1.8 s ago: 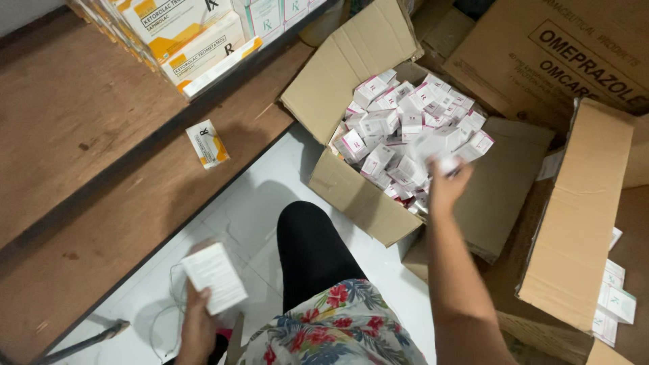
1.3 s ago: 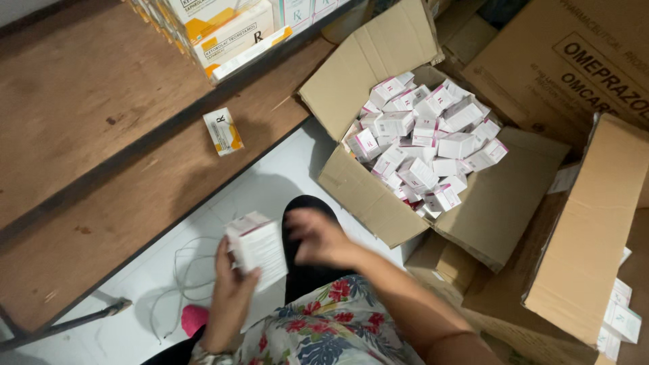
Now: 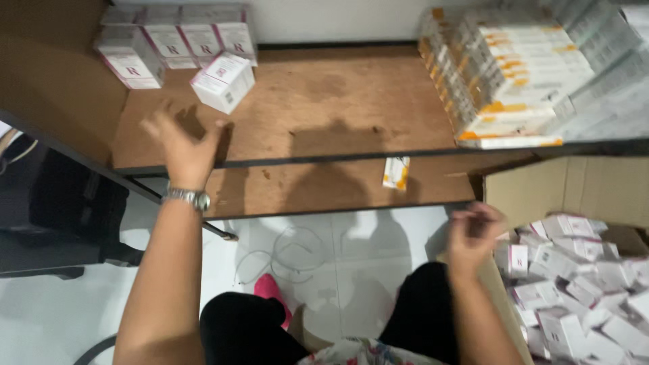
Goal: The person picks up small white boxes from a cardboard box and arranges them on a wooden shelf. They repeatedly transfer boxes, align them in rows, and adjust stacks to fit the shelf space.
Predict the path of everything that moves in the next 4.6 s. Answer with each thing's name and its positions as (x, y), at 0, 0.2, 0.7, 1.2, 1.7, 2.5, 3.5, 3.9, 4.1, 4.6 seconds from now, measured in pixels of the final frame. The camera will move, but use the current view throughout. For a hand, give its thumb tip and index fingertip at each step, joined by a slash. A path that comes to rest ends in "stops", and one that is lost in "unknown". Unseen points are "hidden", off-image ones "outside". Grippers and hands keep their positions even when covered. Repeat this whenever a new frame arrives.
small white and pink medicine box: (223, 82) (229, 88) (357, 204) (553, 297) (530, 255) hidden hidden hidden hidden hidden
bunch of white and pink medicine boxes: (203, 35) (203, 35) (203, 35) (203, 35) (203, 35) (184, 45) (250, 81) (447, 243) (509, 333) outside
pair of white and pink medicine boxes: (129, 51) (129, 51) (129, 51) (129, 51) (129, 51) (96, 30) (176, 45) (313, 119) (386, 159) (566, 256)
left hand: (223, 125)/(174, 103) (239, 117)/(199, 87) (349, 238)/(338, 200) (366, 284)/(372, 266) (263, 207)/(247, 182) (153, 62)/outside (200, 77)/(165, 26) (290, 146)/(267, 103) (377, 204)/(369, 168) (504, 271)/(518, 249)
right hand: (459, 219)/(475, 211) (362, 218)/(367, 212) (377, 234)/(400, 196) (580, 306)/(572, 299) (561, 264)/(561, 260) (202, 54)/(189, 7) (261, 88)/(250, 59) (441, 258)/(487, 251) (502, 353)/(542, 348) outside

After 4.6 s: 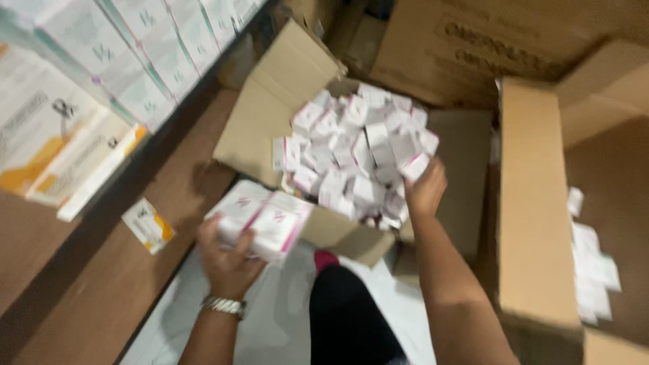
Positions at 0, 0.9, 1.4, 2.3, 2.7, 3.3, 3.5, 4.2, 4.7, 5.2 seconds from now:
short bundle of white and orange boxes: (36, 122) (36, 122) (36, 122) (36, 122) outside outside outside outside (129, 362) (85, 340)
left hand: (271, 249)/(248, 235) (333, 187)/(314, 166) (249, 270)/(226, 248) (86, 340)/outside (14, 158)/outside (48, 188)/outside (25, 192)/outside outside outside (132, 304)/(85, 344)
right hand: (407, 178)/(431, 158) (394, 200)/(415, 177) (351, 233)/(364, 207) (140, 203)/(146, 160) (105, 206)/(132, 146) (96, 209)/(129, 136) (100, 207)/(134, 137) (109, 203)/(131, 138) (122, 208)/(137, 138) (124, 220)/(114, 147)

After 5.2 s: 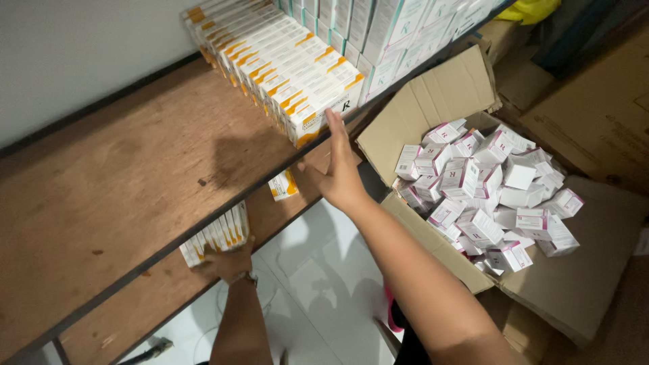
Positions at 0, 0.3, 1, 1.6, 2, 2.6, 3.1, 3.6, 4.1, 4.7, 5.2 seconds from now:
short bundle of white and orange boxes: (215, 233) (199, 252) stops
long row of white and orange boxes: (279, 66) (279, 66) (279, 66) (258, 67) (261, 59) (246, 59) (217, 87) (190, 119) (191, 130) (404, 226) (295, 195)
single white and orange box: hidden (255, 231) (246, 221) stops
left hand: (248, 225)/(203, 235) (279, 257)/(248, 240) (311, 302)/(317, 287) (164, 17)/(158, 18) (180, 20)/(153, 12) (173, 24)/(148, 1) (153, 101)/(118, 72) (129, 150)/(81, 113) (139, 174)/(71, 128) (345, 247)/(317, 197) (261, 231)/(229, 209)
right hand: (303, 164)/(332, 110) (302, 148)/(337, 107) (307, 138)/(341, 106) (312, 117)/(323, 98) (309, 117)/(314, 91) (287, 120)/(314, 82) (268, 112)/(302, 70) (269, 117)/(286, 84) (290, 141)/(307, 84) (467, 271)/(476, 230) (340, 201)/(346, 175)

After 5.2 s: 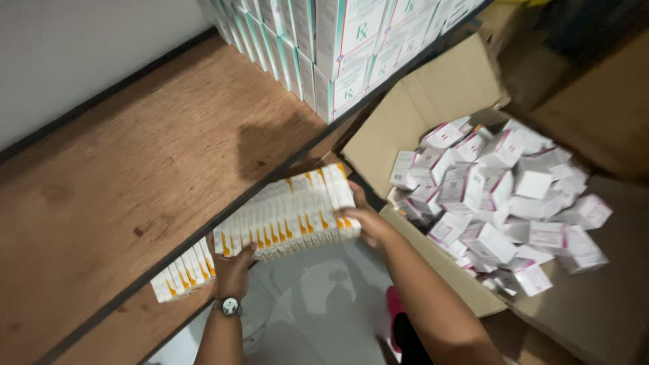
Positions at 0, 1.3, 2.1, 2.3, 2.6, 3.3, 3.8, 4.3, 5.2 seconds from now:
long row of white and orange boxes: (287, 213) (272, 214) stops
stack of white and teal boxes: (330, 46) (330, 46) (330, 46) (330, 46) (330, 46) (330, 46) outside outside outside
left hand: (254, 249)/(219, 224) (296, 291)/(280, 273) (272, 305)/(275, 285) (269, 318)/(273, 298) (279, 318)/(277, 296) outside/(129, 299) (330, 105)/(265, 57) (360, 76)/(319, 27) (361, 85)/(288, 37)
right hand: (339, 216)/(346, 184) (307, 240)/(311, 223) (298, 301)/(297, 282) (298, 280)/(298, 261) (289, 268)/(287, 243) (361, 125)/(382, 93) (329, 126)/(378, 91) (355, 94)/(390, 53) (469, 13)/outside

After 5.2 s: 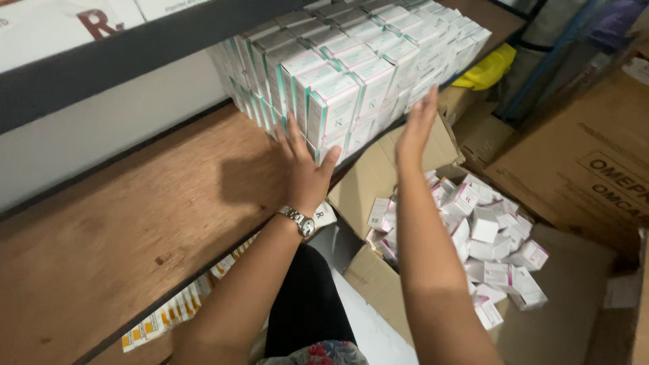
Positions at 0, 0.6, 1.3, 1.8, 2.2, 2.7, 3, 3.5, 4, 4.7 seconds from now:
stack of white and teal boxes: (324, 86) (333, 98) (330, 98) (329, 96) (331, 97) (330, 103) (326, 105) (322, 102) (316, 102) (277, 99)
left hand: (338, 152)/(287, 119) (325, 145)/(273, 106) (326, 148)/(273, 107) (324, 146)/(272, 108) (332, 155)/(271, 110) (285, 141)/(268, 105) (286, 142)/(266, 108) (279, 140)/(259, 106) (275, 142)/(259, 103) (256, 160)/(254, 146)
right hand: (416, 107)/(431, 90) (413, 101)/(419, 93) (415, 93)/(414, 86) (411, 92)/(410, 86) (415, 92)/(418, 86) (420, 87)/(406, 89) (425, 82)/(407, 83) (419, 81)/(405, 81) (426, 84)/(400, 87) (390, 95)/(373, 97)

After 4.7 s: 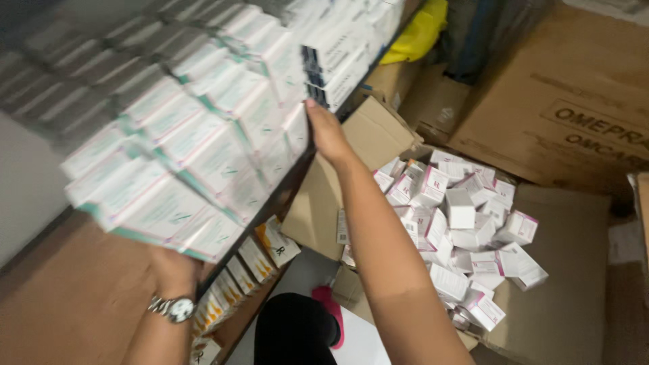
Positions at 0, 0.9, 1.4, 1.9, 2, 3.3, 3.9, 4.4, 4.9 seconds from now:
stack of white and teal boxes: (188, 137) (198, 139) (198, 131) (206, 133) (209, 132) (224, 144) (200, 156) (203, 153) (213, 157)
left hand: (174, 221)/(170, 204) (135, 230)/(155, 200) (168, 220)/(174, 200) (175, 219)/(177, 198) (175, 218)/(178, 198) (141, 230)/(157, 190) (127, 238)/(136, 205) (66, 258)/(74, 207) (114, 236)/(153, 200)
right hand: (312, 102)/(298, 106) (302, 83)/(286, 86) (309, 79)/(294, 88) (299, 82)/(287, 83) (302, 85)/(288, 88) (293, 77)/(273, 86) (275, 65)/(257, 74) (253, 34)/(231, 40) (256, 63)/(234, 70)

